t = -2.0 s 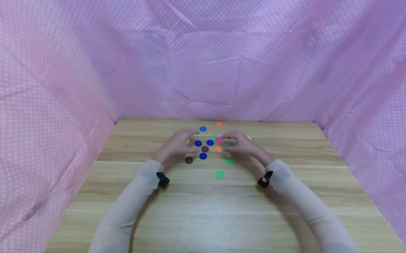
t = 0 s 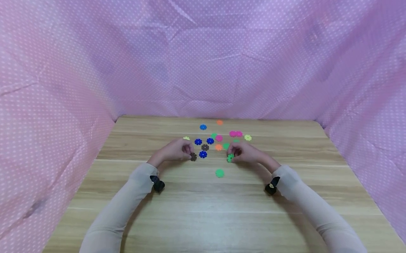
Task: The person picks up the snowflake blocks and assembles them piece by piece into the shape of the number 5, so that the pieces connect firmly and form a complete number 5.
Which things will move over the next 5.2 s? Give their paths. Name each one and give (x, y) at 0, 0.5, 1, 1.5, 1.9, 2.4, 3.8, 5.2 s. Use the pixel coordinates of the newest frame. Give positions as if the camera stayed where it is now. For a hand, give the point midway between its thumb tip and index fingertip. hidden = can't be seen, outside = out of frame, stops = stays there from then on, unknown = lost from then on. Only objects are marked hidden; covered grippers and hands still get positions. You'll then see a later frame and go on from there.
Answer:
brown snowflake block: (193, 157) (197, 147) (203, 132) (210, 124) (211, 124) (210, 125) (212, 127) (214, 128)
green snowflake block: (230, 158) (230, 154) (225, 135) (221, 124) (219, 124) (217, 125) stops
left hand: (189, 157) (192, 148) (200, 134) (207, 125) (208, 124) (206, 126) (209, 128) (213, 130)
right hand: (229, 159) (228, 154) (224, 135) (221, 122) (218, 122) (216, 123) (217, 124) (218, 126)

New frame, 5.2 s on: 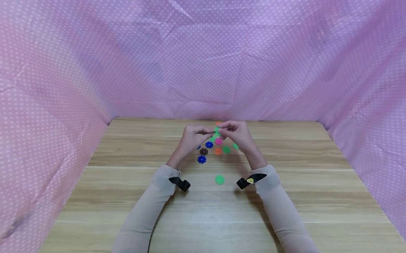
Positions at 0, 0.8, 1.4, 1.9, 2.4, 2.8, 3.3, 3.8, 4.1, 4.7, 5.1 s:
brown snowflake block: (213, 132) (214, 130) (215, 130) (218, 128) (223, 129) (227, 128) (227, 129) (226, 130) (227, 127) (224, 129) (223, 129)
green snowflake block: (217, 131) (219, 129) (222, 130) (227, 127) (231, 128) (234, 127) (235, 127) (233, 128) (234, 126) (231, 128) (231, 128)
dark blue snowflake block: (202, 160) (202, 160) (202, 160) (202, 160) (202, 160) (203, 160) (203, 161) (214, 140) (216, 128) stops
left hand: (212, 134) (210, 131) (212, 132) (204, 147) (202, 160) (203, 162) (203, 163) (213, 140) (214, 127) stops
right hand: (217, 129) (215, 129) (213, 132) (218, 129) (224, 130) (227, 129) (228, 129) (226, 131) (228, 129) (225, 130) (223, 131)

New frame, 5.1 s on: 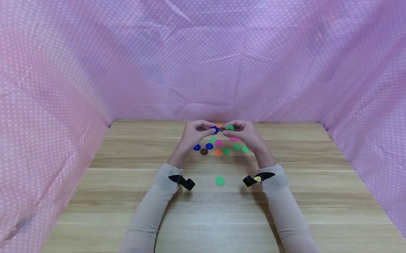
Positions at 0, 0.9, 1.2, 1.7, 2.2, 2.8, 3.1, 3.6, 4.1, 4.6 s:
brown snowflake block: (222, 129) (221, 130) (220, 131) (219, 131) (224, 129) (230, 125) stops
green snowflake block: (230, 129) (228, 129) (227, 130) (226, 130) (231, 129) (237, 125) stops
dark blue snowflake block: (215, 130) (214, 130) (214, 131) (213, 131) (217, 130) (223, 126) stops
green snowflake block: (220, 181) (220, 181) (220, 181) (220, 181) (220, 181) (220, 181) (220, 181) (219, 180) (217, 164) (212, 130)
left hand: (214, 128) (213, 128) (213, 129) (212, 129) (208, 122) (214, 154) (217, 176) (218, 182) (217, 163) (210, 131)

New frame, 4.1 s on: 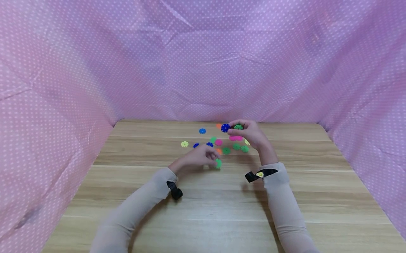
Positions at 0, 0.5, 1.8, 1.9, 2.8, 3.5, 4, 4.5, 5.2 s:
green snowflake block: (218, 164) (213, 131) (214, 127) (215, 127) (217, 126) (219, 129) (216, 131) (219, 130) (225, 127)
left hand: (218, 163) (210, 132) (213, 128) (213, 128) (214, 127) (216, 129) (215, 129) (212, 125) (213, 143)
right hand: (228, 129) (227, 128) (223, 128) (223, 128) (223, 126) (223, 127) (217, 131) (220, 131) (227, 127)

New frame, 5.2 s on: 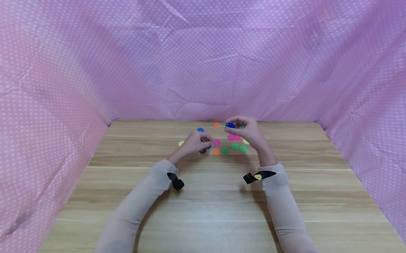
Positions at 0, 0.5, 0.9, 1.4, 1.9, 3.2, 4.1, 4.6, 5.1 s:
orange snowflake block: (216, 151) (216, 151) (217, 153) (217, 154) (216, 154) (218, 138) (213, 124) (214, 127) (215, 127)
left hand: (211, 143) (217, 153) (217, 155) (217, 155) (216, 157) (219, 139) (213, 123) stops

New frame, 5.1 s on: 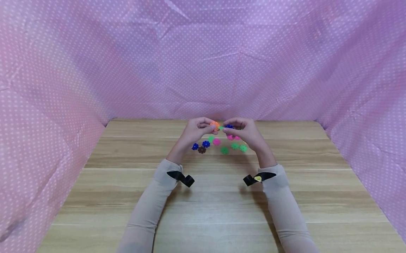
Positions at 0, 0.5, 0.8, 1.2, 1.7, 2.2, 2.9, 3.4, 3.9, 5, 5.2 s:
dark blue snowflake block: (228, 126) (230, 128) (231, 128) (231, 128) (230, 129) (227, 134) (230, 138) (234, 137) stops
orange snowflake block: (215, 127) (217, 128) (217, 129) (217, 129) (216, 128) (215, 129) (220, 129) (223, 127) stops
brown snowflake block: (202, 150) (202, 150) (202, 150) (202, 150) (202, 150) (202, 150) (202, 150) (202, 150) (203, 150) (204, 155) (204, 158)
left hand: (214, 126) (215, 128) (216, 129) (216, 129) (216, 128) (212, 129) (208, 125) (200, 145) (202, 152) (203, 157) (203, 161)

